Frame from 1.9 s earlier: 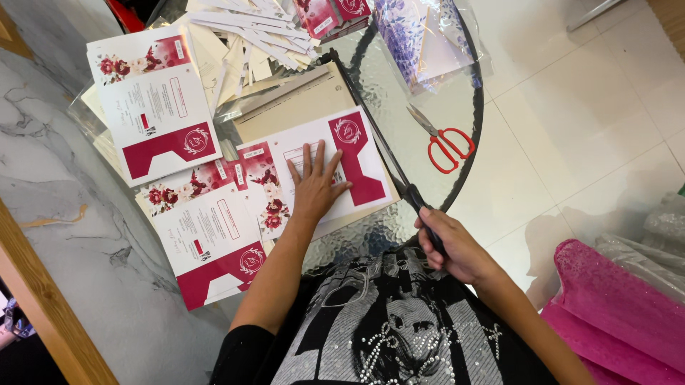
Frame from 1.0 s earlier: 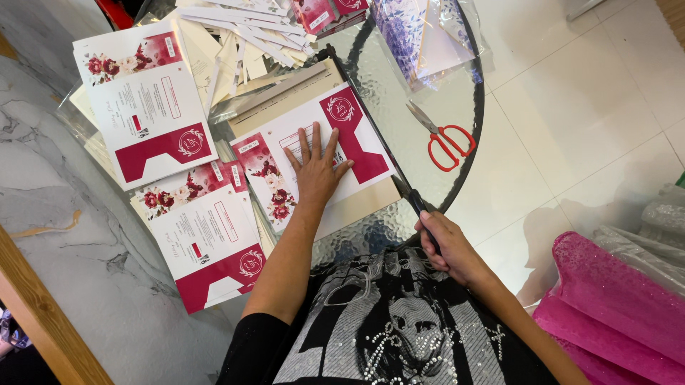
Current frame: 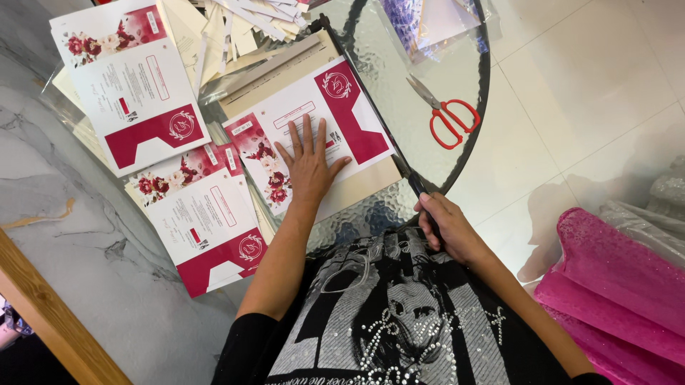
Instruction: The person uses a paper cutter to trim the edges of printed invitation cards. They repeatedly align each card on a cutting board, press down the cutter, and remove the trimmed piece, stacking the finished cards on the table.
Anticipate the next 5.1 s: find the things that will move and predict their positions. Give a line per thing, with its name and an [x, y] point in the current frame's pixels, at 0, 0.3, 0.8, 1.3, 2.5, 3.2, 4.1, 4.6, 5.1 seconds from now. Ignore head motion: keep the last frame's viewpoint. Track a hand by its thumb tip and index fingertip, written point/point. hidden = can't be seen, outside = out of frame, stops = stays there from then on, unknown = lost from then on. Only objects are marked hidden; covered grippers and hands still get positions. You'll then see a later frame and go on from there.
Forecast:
red and white floral invitation card: [308, 136] [308, 136] [308, 135] [307, 135] [307, 137] [327, 158] [325, 128] stops
left hand: [350, 157]/[324, 120] [351, 158]/[322, 121] [351, 158]/[323, 121] [351, 159]/[323, 122] [348, 158]/[322, 124] [329, 175]/[319, 147] [333, 155]/[314, 124] unknown
right hand: [422, 193]/[415, 208] [421, 194]/[414, 209] [418, 190]/[413, 210] [413, 194]/[412, 211] [415, 194]/[408, 210] [441, 184]/[416, 197] stops

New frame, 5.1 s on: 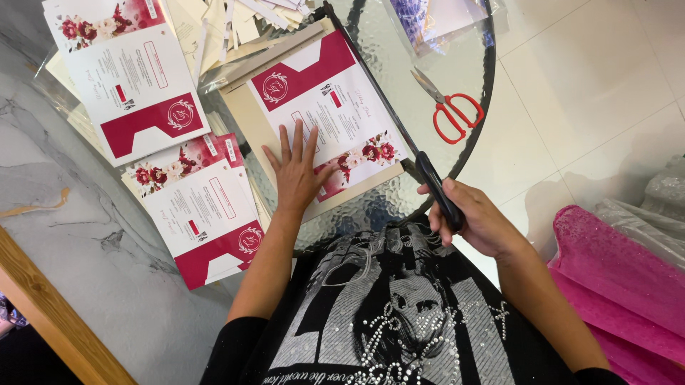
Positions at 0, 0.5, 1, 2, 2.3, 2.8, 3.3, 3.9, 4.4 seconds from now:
red and white floral invitation card: [326, 115] [326, 116] [327, 116] [326, 115] [327, 115] [325, 116] [327, 140] [337, 158] [326, 138]
left hand: [339, 164]/[317, 127] [338, 179]/[313, 141] [338, 178]/[313, 141] [338, 179]/[314, 142] [339, 180]/[315, 142] [338, 178]/[317, 145] [349, 181]/[340, 164] [334, 175]/[334, 150] [328, 169]/[317, 132]
right hand: [445, 180]/[422, 192] [460, 179]/[434, 192] [455, 179]/[432, 194] [417, 191]/[414, 200] [414, 192]/[415, 200] [413, 188]/[411, 202] [459, 167]/[423, 177] [461, 167]/[422, 175] [464, 168]/[426, 175]

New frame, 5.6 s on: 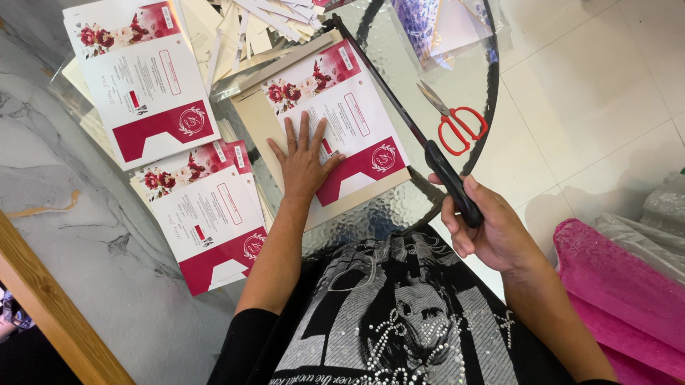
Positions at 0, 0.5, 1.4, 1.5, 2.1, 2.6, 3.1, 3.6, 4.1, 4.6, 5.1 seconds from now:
red and white floral invitation card: [336, 123] [336, 124] [334, 121] [335, 121] [336, 121] [337, 121] [336, 121] [336, 122] [330, 131] [333, 151] [300, 176]
paper cutter blade arm with black handle: [406, 118] [405, 120] [401, 122] [401, 123] [403, 123] [402, 123] [392, 131] [387, 130] [383, 127] stops
left hand: [344, 154]/[324, 120] [344, 156]/[324, 120] [346, 182]/[328, 147] [347, 183]/[330, 148] unknown
right hand: [467, 177]/[429, 181] [462, 184]/[428, 185] [459, 188]/[431, 189] [459, 189]/[432, 190] [459, 189]/[432, 189] [448, 183]/[437, 183] [425, 199]/[422, 197] [417, 198]/[419, 196] [413, 197]/[415, 198] [414, 197]/[415, 198] [410, 199]/[411, 203]

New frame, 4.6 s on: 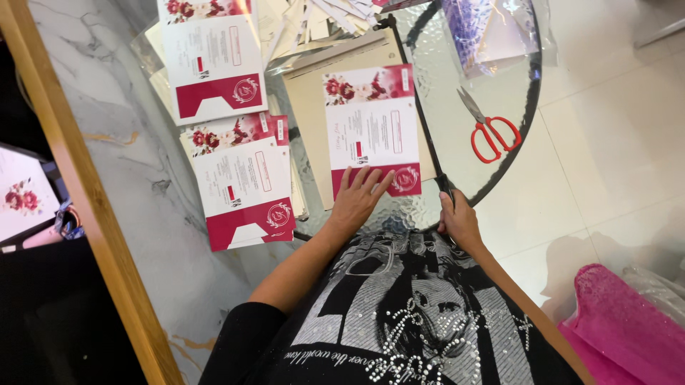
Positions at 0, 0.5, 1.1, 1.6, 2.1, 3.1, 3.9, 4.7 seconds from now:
red and white floral invitation card: [371, 133] [342, 140] [232, 193] [239, 179] stops
thin white paper strip: hidden hidden hidden hidden hidden [408, 75] [430, 105] [432, 116]
left hand: [377, 191]/[393, 174] [325, 188]/[346, 175] [233, 253]/[249, 234] [232, 239]/[256, 217] [261, 145]/[260, 123] [278, 101]/[243, 75] [253, 100]/[230, 77] [267, 100]/[233, 73]
right hand: [440, 194]/[440, 197] [437, 194]/[436, 201] [438, 196]/[436, 200] [439, 194]/[437, 200] [438, 195]/[437, 201] [421, 113]/[415, 97] [435, 127]/[443, 121] [439, 128]/[443, 121]

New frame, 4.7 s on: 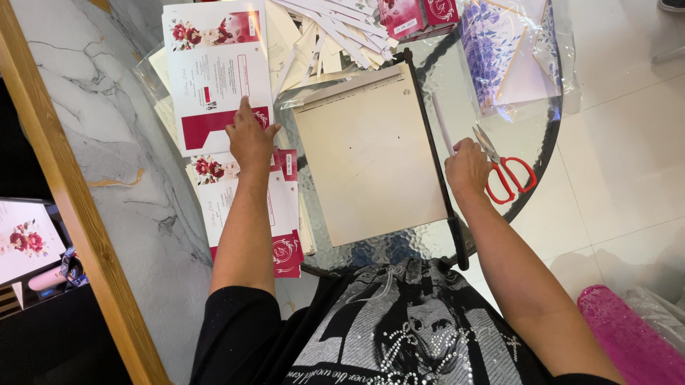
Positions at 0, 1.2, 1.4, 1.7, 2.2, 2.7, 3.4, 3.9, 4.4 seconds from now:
red and white floral invitation card: [218, 77] [320, 81] [364, 157] [369, 169] [370, 166] [370, 168] [364, 166] [365, 164] [365, 158]
paper cutter blade arm with black handle: [435, 157] [435, 157] [435, 157] [435, 157] [435, 157] [435, 159] [454, 164] [452, 164] [448, 160]
thin white paper strip: [447, 144] [462, 159] [494, 118] [431, 47] [329, 32] stops
left hand: [277, 128]/[243, 101] [297, 183]/[301, 171] [338, 233]/[345, 226] [345, 243]/[350, 230] [372, 219]/[375, 206] [414, 196]/[412, 157] [404, 194]/[413, 162] [410, 189]/[415, 160] [409, 184]/[415, 155]
right hand: [454, 159]/[459, 152] [465, 164]/[467, 156] [491, 142]/[498, 132] [434, 47]/[437, 39] [417, 89]/[414, 81] [455, 236]/[456, 237] [493, 237]/[483, 240] [485, 237]/[472, 236] [481, 232]/[464, 237]

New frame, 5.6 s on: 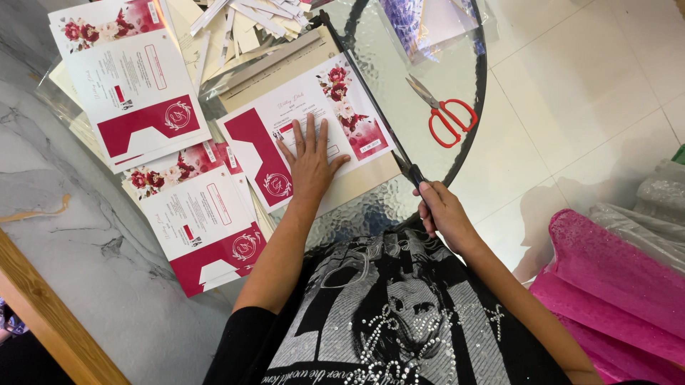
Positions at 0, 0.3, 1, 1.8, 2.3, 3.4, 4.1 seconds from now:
red and white floral invitation card: [306, 132] [307, 132] [308, 133] [306, 133] [303, 133] [328, 142] [314, 143]
left hand: [350, 156]/[325, 121] [351, 156]/[326, 121] [352, 156]/[327, 121] [352, 158]/[326, 122] [352, 159]/[325, 122] [326, 165]/[321, 147] [338, 161]/[332, 134]
right hand: [422, 183]/[413, 194] [421, 184]/[413, 196] [419, 180]/[411, 196] [412, 186]/[408, 201] [405, 187]/[405, 200] [445, 168]/[418, 179] [442, 177]/[419, 184]

